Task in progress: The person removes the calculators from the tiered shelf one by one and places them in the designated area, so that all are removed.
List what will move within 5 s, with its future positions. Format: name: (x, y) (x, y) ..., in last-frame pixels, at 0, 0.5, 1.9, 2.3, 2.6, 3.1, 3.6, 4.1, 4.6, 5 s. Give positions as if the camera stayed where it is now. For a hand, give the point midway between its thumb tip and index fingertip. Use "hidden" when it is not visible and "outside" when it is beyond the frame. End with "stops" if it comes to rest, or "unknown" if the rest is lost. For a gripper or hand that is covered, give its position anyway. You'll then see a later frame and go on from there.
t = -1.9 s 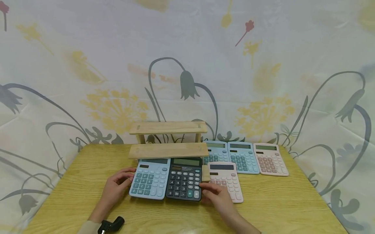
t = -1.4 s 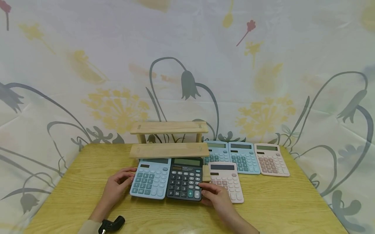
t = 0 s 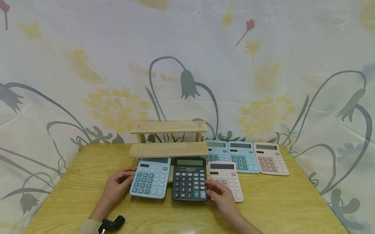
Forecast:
black calculator: (189, 179) (191, 180) (197, 181) (201, 181) (206, 181) (215, 180) (224, 179) (240, 176) (253, 175) (258, 176)
right hand: (207, 185) (208, 185) (215, 186) (219, 186) (223, 185) (233, 185) (243, 184) (256, 182) (270, 182) (275, 183)

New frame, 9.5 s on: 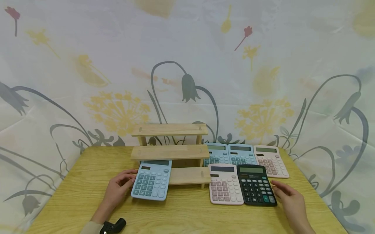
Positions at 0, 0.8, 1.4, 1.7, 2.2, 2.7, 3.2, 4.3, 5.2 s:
right hand: (274, 183) (253, 181) (230, 187) (217, 189) (197, 192) (184, 194) (176, 194) (169, 191) (175, 190)

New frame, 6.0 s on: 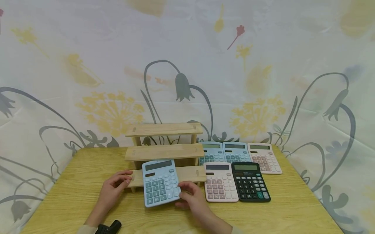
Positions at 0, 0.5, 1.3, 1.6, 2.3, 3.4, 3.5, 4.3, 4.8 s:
light blue calculator: (161, 183) (164, 184) (173, 184) (180, 182) (190, 184) (213, 180) (215, 180) (227, 178) (239, 178)
right hand: (180, 188) (183, 187) (193, 188) (199, 186) (211, 187) (233, 186) (235, 186) (246, 187) (257, 188)

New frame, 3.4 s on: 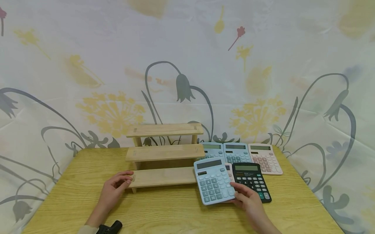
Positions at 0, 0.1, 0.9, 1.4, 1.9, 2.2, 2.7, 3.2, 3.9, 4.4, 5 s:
light blue calculator: (214, 181) (216, 180) (227, 179) (239, 178) (252, 178) (255, 177) (262, 178) (269, 178) (278, 179) (282, 179) (283, 179)
right hand: (234, 187) (235, 186) (247, 188) (258, 188) (269, 187) (272, 187) (281, 188) (287, 188) (297, 190) (301, 189) (302, 186)

